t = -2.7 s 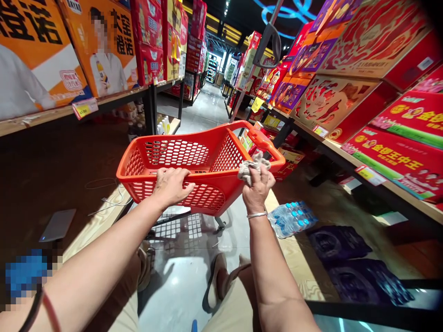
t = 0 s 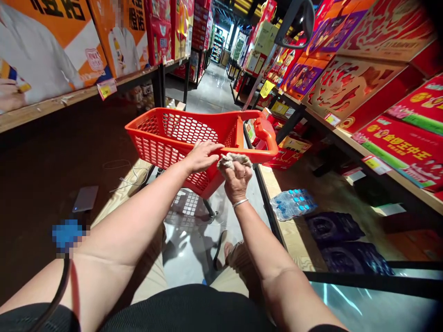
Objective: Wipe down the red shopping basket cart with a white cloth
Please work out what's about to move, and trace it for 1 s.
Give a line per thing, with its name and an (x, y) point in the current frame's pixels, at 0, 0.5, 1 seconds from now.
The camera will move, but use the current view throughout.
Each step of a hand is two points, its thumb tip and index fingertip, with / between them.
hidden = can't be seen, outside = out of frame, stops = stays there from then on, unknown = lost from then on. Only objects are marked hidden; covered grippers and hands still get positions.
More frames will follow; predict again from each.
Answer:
white cloth: (234, 162) (215, 185) (276, 145)
left hand: (217, 157)/(224, 147) (222, 159)/(223, 148) (217, 157)/(216, 155)
right hand: (228, 172)/(223, 168) (213, 191)/(207, 189) (277, 153)/(272, 146)

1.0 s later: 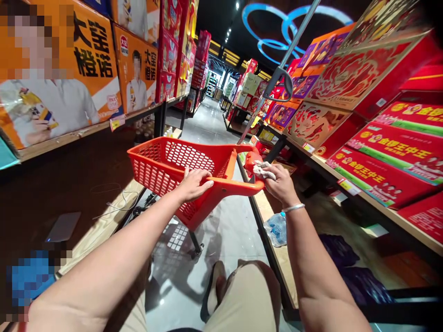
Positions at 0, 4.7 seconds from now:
left hand: (212, 182)/(211, 180) (217, 187)/(221, 183)

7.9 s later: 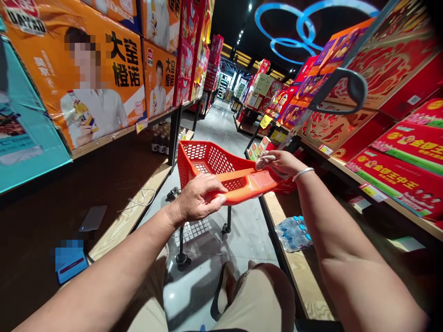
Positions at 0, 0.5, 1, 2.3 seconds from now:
red shopping basket cart: (216, 171) (210, 167) (216, 172) (224, 181)
white cloth: (265, 161) (220, 172) (252, 166) (278, 182)
left hand: (224, 198)/(226, 196) (224, 197)/(225, 194) (219, 194)/(220, 192) (215, 187)/(213, 184)
right hand: (265, 165)/(260, 162) (228, 178)/(214, 176) (251, 173)/(248, 172) (276, 193)/(267, 183)

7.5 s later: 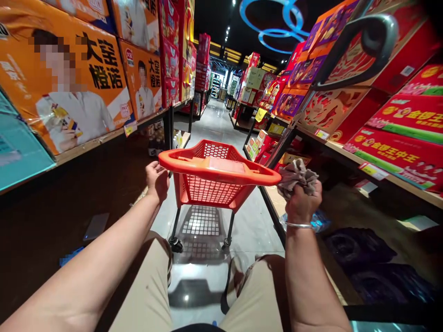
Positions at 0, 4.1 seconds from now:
red shopping basket cart: (215, 175) (197, 174)
left hand: (163, 165)/(153, 158) (230, 192)/(231, 174)

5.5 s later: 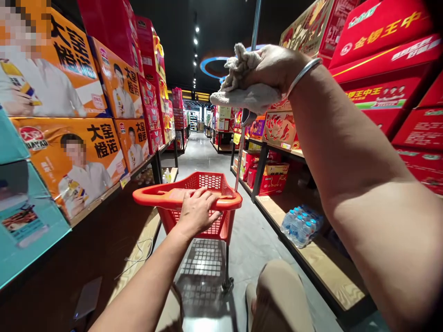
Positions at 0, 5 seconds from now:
white cloth: (244, 81) (217, 191)
left hand: (218, 211)/(219, 198) (196, 212)/(193, 209)
right hand: (242, 90)/(232, 73) (214, 193)/(212, 188)

